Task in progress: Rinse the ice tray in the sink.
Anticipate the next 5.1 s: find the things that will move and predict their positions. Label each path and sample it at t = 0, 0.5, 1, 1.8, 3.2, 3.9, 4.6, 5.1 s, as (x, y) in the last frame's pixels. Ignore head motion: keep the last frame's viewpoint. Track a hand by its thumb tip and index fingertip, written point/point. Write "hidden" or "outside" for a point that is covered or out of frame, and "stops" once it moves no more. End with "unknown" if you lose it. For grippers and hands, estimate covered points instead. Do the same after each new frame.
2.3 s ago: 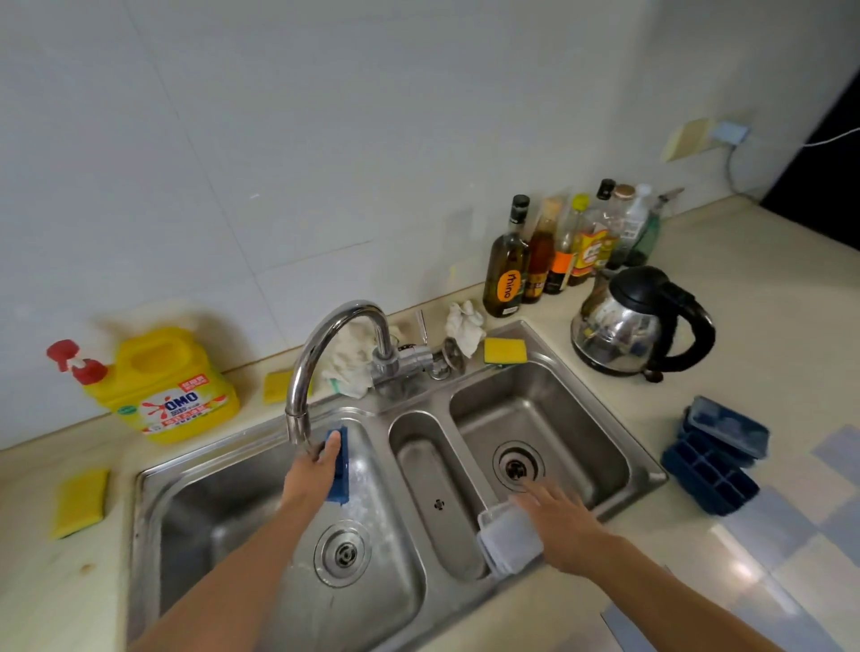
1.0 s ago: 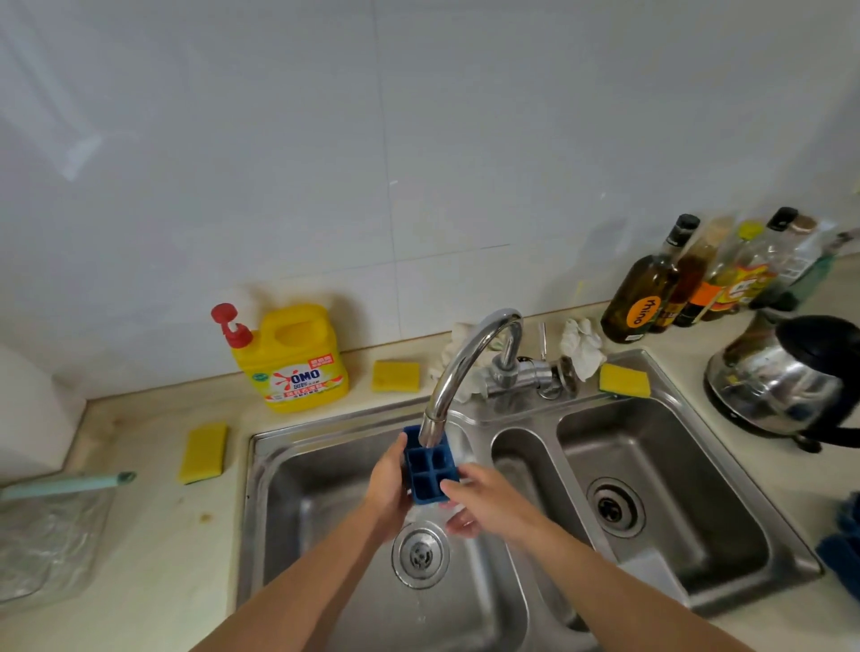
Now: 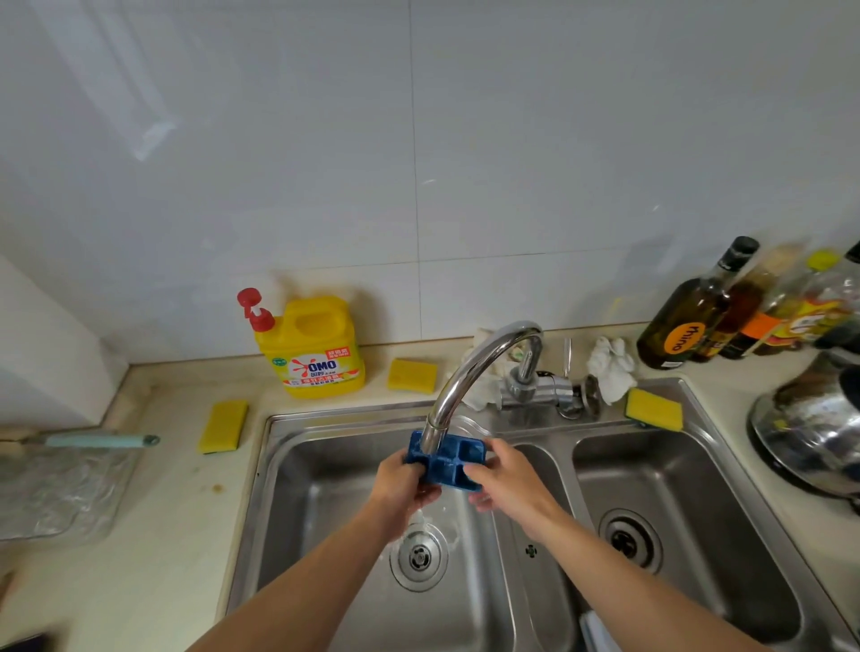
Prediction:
blue ice cube tray: (447, 460) (416, 461) (420, 444) (423, 458) (433, 458) (424, 454) (412, 475) (422, 481)
left hand: (423, 470)/(437, 459) (389, 461)/(396, 454) (399, 444)/(397, 439) (416, 468)/(426, 451) (433, 473)/(443, 458) (410, 474)/(424, 460) (392, 479)/(401, 477) (396, 468)/(410, 467)
right hand: (466, 468)/(470, 450) (433, 489)/(427, 474) (436, 469)/(436, 460) (452, 475)/(444, 478) (454, 476)/(455, 487) (437, 462)/(445, 449) (432, 463)/(435, 455) (440, 476)/(445, 470)

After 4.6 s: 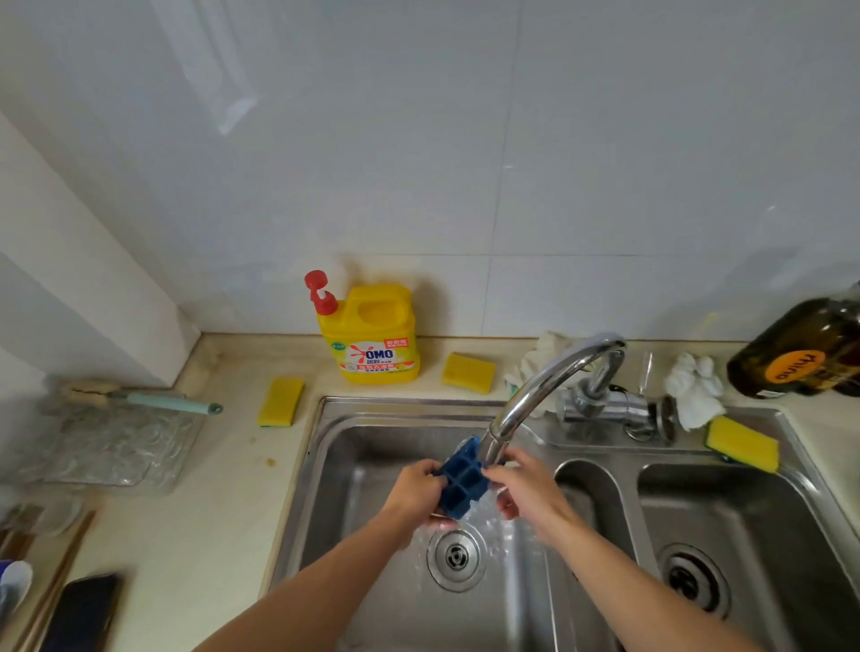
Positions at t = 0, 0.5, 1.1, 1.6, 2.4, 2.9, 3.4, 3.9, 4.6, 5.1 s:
blue ice cube tray: (462, 479) (473, 487) (491, 474) (513, 465) (461, 478) (525, 467) (477, 480) (484, 474) (495, 484) (492, 519)
left hand: (441, 480)/(451, 479) (447, 469)/(461, 470) (455, 443)/(476, 459) (454, 436)/(497, 451) (418, 447)/(436, 461) (484, 463)/(506, 467) (439, 448)/(456, 460) (443, 449)/(463, 452) (464, 443)/(478, 460) (461, 484)/(470, 495)
right hand: (485, 470)/(488, 462) (493, 485)/(498, 479) (535, 453)/(517, 464) (559, 441)/(547, 458) (503, 453)/(488, 473) (576, 440)/(559, 455) (519, 458)/(504, 480) (523, 448)/(510, 461) (531, 453)/(501, 493) (513, 486)/(505, 519)

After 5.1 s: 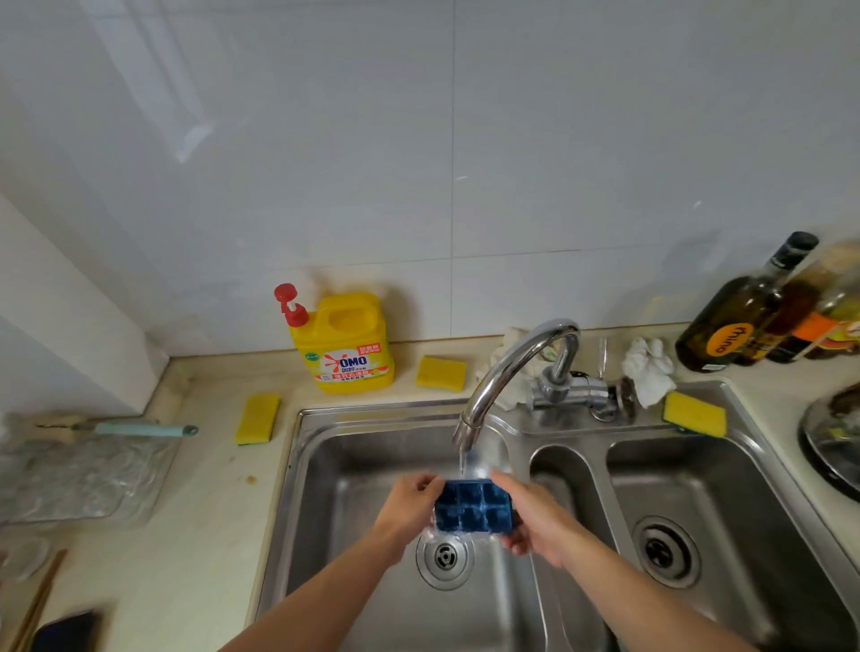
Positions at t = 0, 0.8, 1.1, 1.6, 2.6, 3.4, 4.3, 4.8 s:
blue ice cube tray: (473, 507) (592, 487) (745, 392) (762, 504) (734, 537) outside outside outside
left hand: (441, 478)/(451, 487) (557, 461)/(564, 467) (723, 388)/(723, 372) (680, 524)/(659, 504) (671, 555)/(658, 540) outside outside outside
right hand: (489, 472)/(485, 506) (597, 525)/(614, 480) (771, 441)/(835, 372) (812, 542)/(841, 495) (785, 583)/(813, 526) outside outside outside

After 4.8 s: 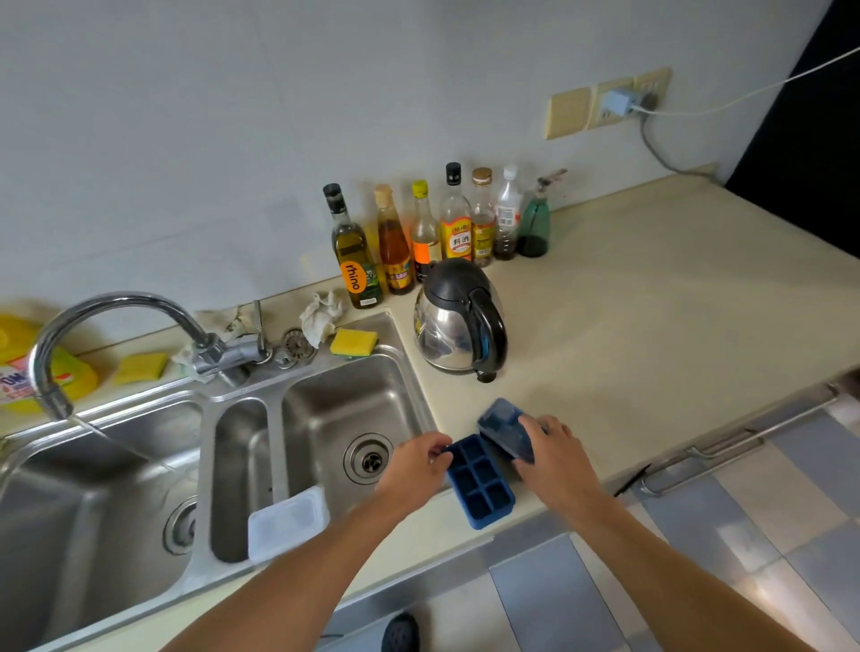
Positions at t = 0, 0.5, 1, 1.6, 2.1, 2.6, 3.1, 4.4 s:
blue ice cube tray: (508, 433) (360, 396) (179, 447) (109, 462) (103, 452) (113, 443) (111, 451) (134, 438)
translucent plastic tray lid: (508, 426) (352, 388) (163, 435) (90, 450) (68, 441) (70, 432) (75, 430) (237, 528)
left hand: (448, 453)/(453, 444) (330, 397)/(350, 408) (155, 424)/(207, 434) (97, 431)/(144, 454) (99, 417)/(122, 444) (119, 422)/(131, 441) (94, 417)/(111, 453) (115, 410)/(134, 434)
right hand: (517, 455)/(520, 416) (344, 420)/(375, 381) (136, 465)/(184, 438) (56, 466)/(96, 457) (69, 445)/(94, 441) (77, 435)/(105, 432) (95, 424)/(137, 423) (302, 537)/(279, 475)

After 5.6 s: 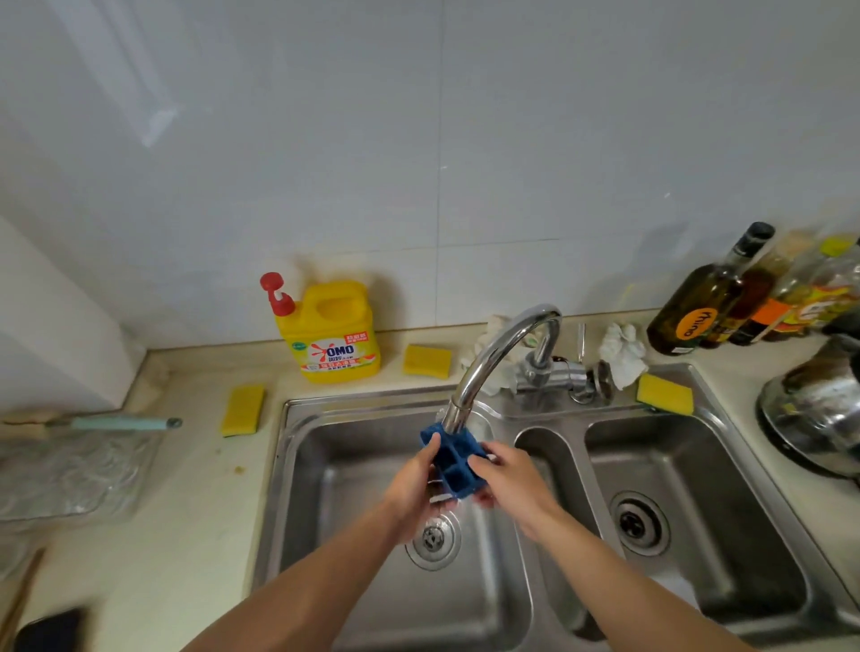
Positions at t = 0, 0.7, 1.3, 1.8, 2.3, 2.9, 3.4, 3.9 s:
blue ice cube tray: (456, 460) (453, 443) (443, 439) (440, 437) (451, 441) (441, 444) (442, 450) (442, 469)
left hand: (444, 439)/(459, 459) (426, 435)/(434, 428) (424, 431)/(428, 417) (426, 443)/(421, 425) (448, 454)/(448, 444) (425, 448)/(434, 432) (432, 453)/(440, 441) (433, 469)/(443, 458)
right hand: (473, 461)/(466, 457) (474, 453)/(467, 448) (459, 450)/(457, 446) (464, 444)/(463, 439) (474, 448)/(479, 438) (457, 469)/(446, 472) (462, 471)/(456, 476) (460, 453)/(467, 461)

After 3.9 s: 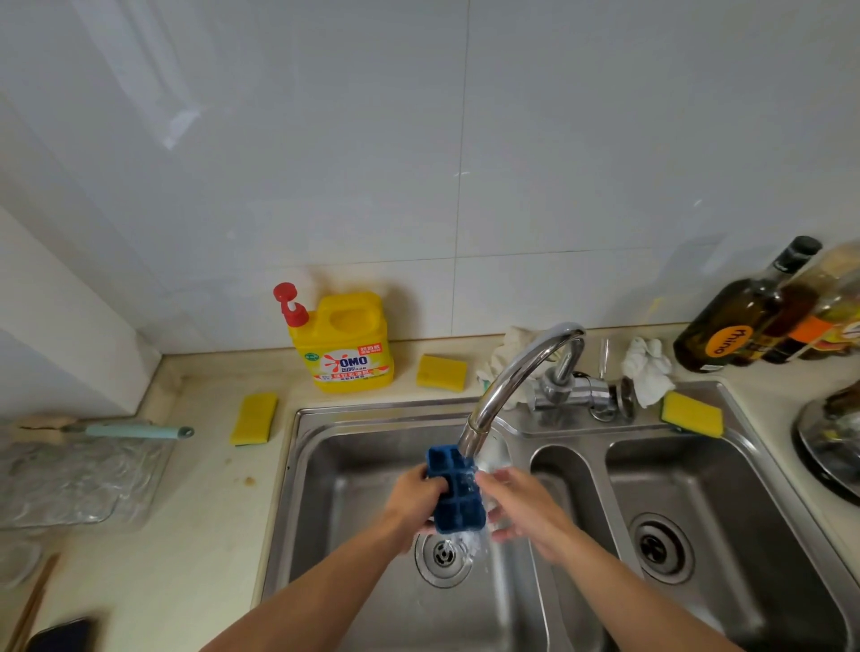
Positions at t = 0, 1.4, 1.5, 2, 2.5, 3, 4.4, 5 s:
blue ice cube tray: (456, 489) (481, 458) (465, 462) (492, 482) (495, 484) (534, 499) (793, 568) (768, 548)
left hand: (446, 488)/(456, 477) (451, 441)/(462, 444) (430, 434)/(453, 446) (452, 456)/(466, 486) (455, 455)/(472, 479) (462, 495)/(460, 524) (681, 505)/(681, 513) (685, 496)/(682, 498)
right hand: (475, 474)/(482, 481) (506, 441)/(491, 461) (490, 439)/(478, 459) (510, 452)/(498, 479) (521, 464)/(506, 484) (545, 499)/(543, 491) (800, 589)/(796, 550) (774, 561)/(768, 525)

